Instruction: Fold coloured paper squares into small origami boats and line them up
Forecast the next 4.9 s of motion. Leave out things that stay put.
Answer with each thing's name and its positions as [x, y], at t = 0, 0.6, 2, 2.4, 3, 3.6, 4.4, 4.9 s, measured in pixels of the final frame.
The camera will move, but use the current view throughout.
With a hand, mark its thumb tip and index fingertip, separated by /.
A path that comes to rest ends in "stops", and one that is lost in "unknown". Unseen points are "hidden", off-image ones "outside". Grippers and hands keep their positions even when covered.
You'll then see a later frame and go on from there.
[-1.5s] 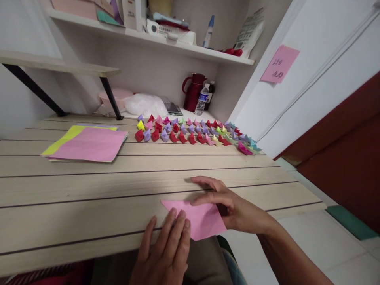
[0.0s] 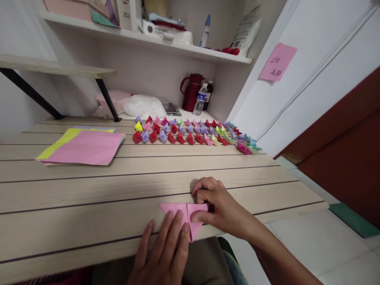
pink origami paper: [188, 218] [187, 217] [189, 213] [187, 213] [185, 216] [183, 215] [184, 212] [173, 196]
left hand: [184, 252]/[189, 227] [190, 264]/[197, 231] unknown
right hand: [190, 219]/[204, 211] [190, 219]/[205, 212] [219, 228]/[208, 207] [220, 230]/[210, 205] [197, 238]/[188, 219] [197, 228]/[184, 207] [222, 210]/[216, 188] [225, 209]/[220, 192]

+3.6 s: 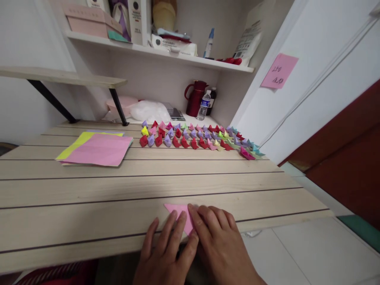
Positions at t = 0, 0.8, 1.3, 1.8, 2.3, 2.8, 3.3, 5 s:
pink origami paper: [186, 215] [187, 213] [177, 197] [176, 197] [177, 198] [177, 198] [177, 198] [187, 217]
left hand: [192, 256]/[196, 235] [168, 248]/[194, 227] [168, 227]/[183, 208] [167, 225]/[183, 209] [176, 226]/[183, 210] [175, 227]/[183, 210] [172, 227]/[182, 209] [178, 195]/[175, 203]
right hand: [200, 228]/[188, 208] [224, 212]/[219, 192] [227, 211]/[223, 195] [227, 211]/[222, 198] [226, 209]/[222, 199] [227, 208]/[222, 199] [227, 209]/[222, 200] [214, 188]/[208, 199]

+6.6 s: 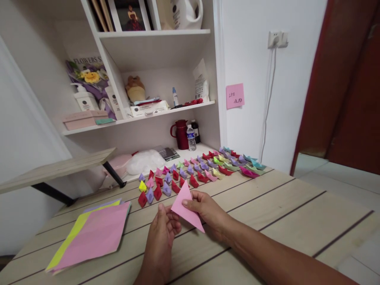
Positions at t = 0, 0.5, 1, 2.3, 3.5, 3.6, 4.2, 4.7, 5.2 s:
pink origami paper: [186, 207] [185, 209] [185, 208] [185, 217] [187, 216] [188, 217] [191, 218] [199, 231] [209, 260]
left hand: [166, 203]/[177, 210] [179, 208]/[177, 213] [177, 209]/[174, 214] [178, 208]/[182, 214] [179, 209]/[182, 216] [180, 210]/[181, 217] [183, 212]/[181, 218] [186, 221]/[184, 218] [193, 238]/[198, 228]
right hand: [181, 203]/[184, 204] [179, 204]/[184, 206] [181, 202]/[184, 207] [186, 197]/[183, 194] [189, 201]/[184, 192] [190, 203]/[184, 191] [188, 220]/[180, 200] [199, 232]/[193, 223] [212, 243]/[209, 240]

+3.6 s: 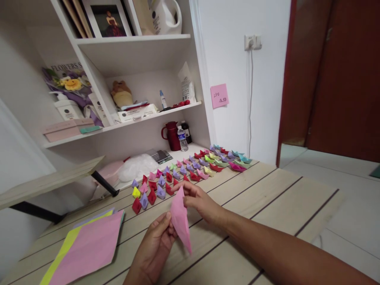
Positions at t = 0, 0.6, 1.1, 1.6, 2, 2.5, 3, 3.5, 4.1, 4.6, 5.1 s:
pink origami paper: [180, 218] [184, 218] [193, 230] [204, 257] [208, 260] [212, 267] outside outside outside outside outside
left hand: [172, 213]/[174, 219] [176, 213]/[174, 220] [180, 222]/[179, 219] [188, 238]/[193, 227] [193, 245]/[197, 237] [197, 247]/[199, 234] [189, 235]/[194, 233] outside/[174, 263] outside outside outside
right hand: [182, 204]/[175, 193] [181, 221]/[173, 203] [193, 231]/[187, 223] [206, 240]/[203, 238] [215, 248]/[200, 239] [226, 265]/[201, 245] [229, 278]/[210, 245] [222, 281]/[209, 234] outside outside outside

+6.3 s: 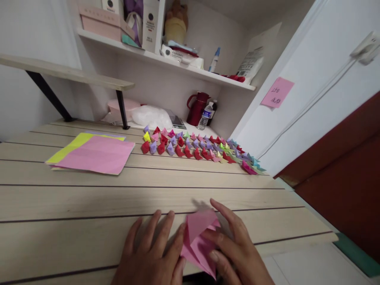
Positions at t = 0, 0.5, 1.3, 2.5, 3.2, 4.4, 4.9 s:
pink origami paper: [200, 240] [200, 233] [199, 233] [197, 244] [198, 236] [193, 234] [189, 238]
left hand: [178, 253]/[185, 227] [183, 251]/[185, 230] [182, 250]/[185, 229] [164, 248]/[185, 223] [166, 251]/[190, 221] [177, 270]/[179, 240] [163, 275]/[175, 248]
right hand: [214, 252]/[205, 238] [204, 244]/[192, 233] [208, 224]/[201, 200] [206, 248]/[189, 219] [214, 244]/[197, 238] outside/[193, 232] outside/[194, 228]

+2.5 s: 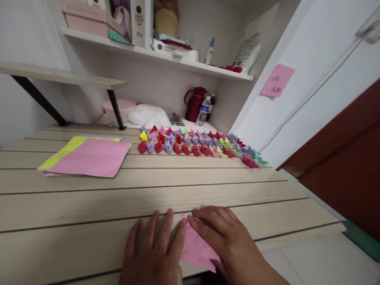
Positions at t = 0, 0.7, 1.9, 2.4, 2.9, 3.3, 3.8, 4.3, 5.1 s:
pink origami paper: [197, 245] [196, 237] [191, 235] [188, 239] [192, 238] [191, 235] [199, 247] [196, 243] [201, 255]
left hand: [163, 250]/[184, 223] [164, 254]/[187, 222] [175, 273]/[176, 242] [162, 278]/[174, 250] outside/[197, 255] [174, 272]/[184, 250] [181, 268]/[193, 243] outside/[196, 245] [190, 274]/[198, 239]
right hand: [206, 248]/[187, 219] [214, 244]/[196, 239] outside/[192, 233] outside/[193, 229] outside/[188, 231] [195, 265]/[189, 224] outside/[195, 225] [230, 237]/[210, 209] [217, 250]/[203, 244]

